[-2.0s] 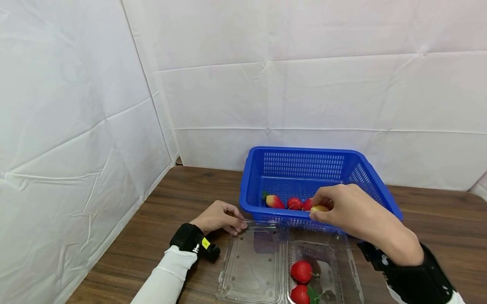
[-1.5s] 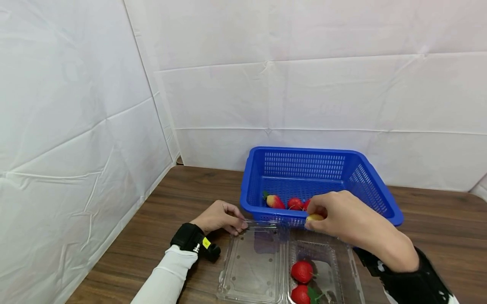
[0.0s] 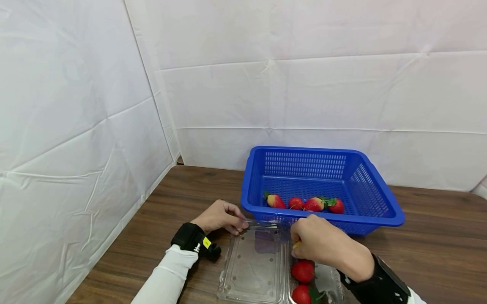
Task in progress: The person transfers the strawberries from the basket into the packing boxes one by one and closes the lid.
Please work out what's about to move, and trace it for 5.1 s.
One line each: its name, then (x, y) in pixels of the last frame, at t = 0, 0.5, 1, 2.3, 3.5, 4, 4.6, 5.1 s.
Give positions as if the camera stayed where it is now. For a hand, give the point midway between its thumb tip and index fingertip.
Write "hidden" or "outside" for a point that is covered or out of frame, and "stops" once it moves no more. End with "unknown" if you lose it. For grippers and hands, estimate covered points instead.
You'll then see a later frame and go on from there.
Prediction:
red strawberry with pale yellow top: (298, 247) hidden hidden (306, 256) stops
right hand: (300, 244) (300, 243) (300, 245) (298, 241) (337, 191) (338, 193) (333, 197) (330, 202)

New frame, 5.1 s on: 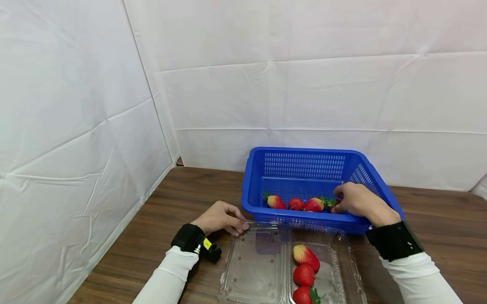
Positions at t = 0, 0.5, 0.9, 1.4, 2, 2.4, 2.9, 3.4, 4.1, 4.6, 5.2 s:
red strawberry with green leaves: (336, 207) (336, 209) (336, 209) (335, 210) (335, 210) (335, 211) (336, 210) (336, 209) (340, 206) (341, 202) (346, 201)
right hand: (330, 202) (331, 207) (331, 208) (331, 209) (331, 209) (331, 209) (332, 208) (331, 205) (333, 199) (335, 195) (339, 198)

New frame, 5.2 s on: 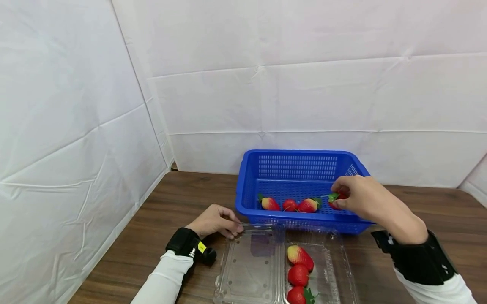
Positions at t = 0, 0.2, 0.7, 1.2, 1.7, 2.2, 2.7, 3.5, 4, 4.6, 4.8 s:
red strawberry with green leaves: (337, 201) (338, 203) (336, 206) (332, 216) (333, 222) (336, 240) (336, 251) (329, 275) (327, 284) (326, 287) (325, 288)
right hand: (331, 198) (331, 200) (328, 204) (323, 215) (324, 223) (328, 240) (328, 255) (325, 276) (323, 284) (329, 287) (330, 288)

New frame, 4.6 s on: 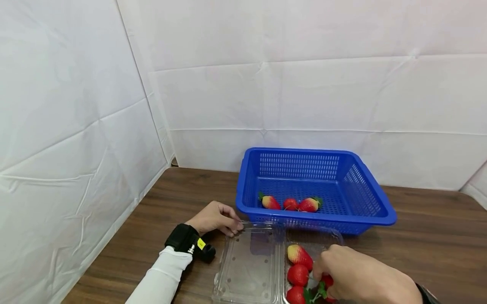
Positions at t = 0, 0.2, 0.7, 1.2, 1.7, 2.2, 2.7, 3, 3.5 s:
right hand: (330, 287) (330, 289) (326, 290) (324, 293) (321, 280) (317, 262) (315, 236) (313, 223) (304, 209)

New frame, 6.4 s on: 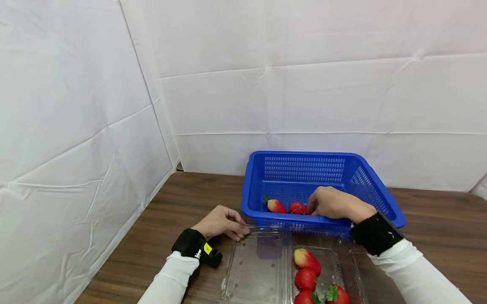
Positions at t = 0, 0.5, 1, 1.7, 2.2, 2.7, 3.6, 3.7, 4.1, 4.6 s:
yellow and red strawberry with stem: hidden hidden hidden hidden hidden (308, 212) (313, 207) (314, 208) (323, 204) (333, 198)
right hand: (308, 214) (307, 216) (307, 217) (307, 217) (307, 216) (306, 212) (310, 206) (311, 205) (318, 205) (327, 199)

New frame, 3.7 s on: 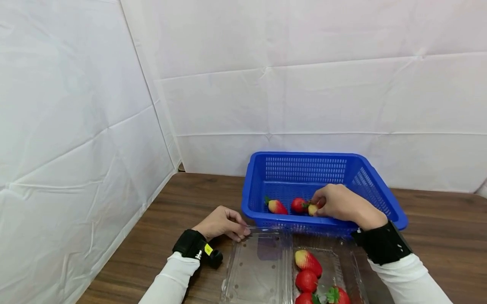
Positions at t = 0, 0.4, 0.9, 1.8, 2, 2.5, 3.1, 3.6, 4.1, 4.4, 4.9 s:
yellow and red strawberry with stem: (315, 209) (325, 205) (334, 199) (367, 209) (369, 208) (365, 218) (356, 235) (347, 248) (342, 261) (340, 263) (334, 268)
right hand: (312, 206) (319, 206) (328, 200) (357, 209) (360, 209) (359, 218) (348, 237) (339, 250) (336, 263) (335, 267) (331, 271)

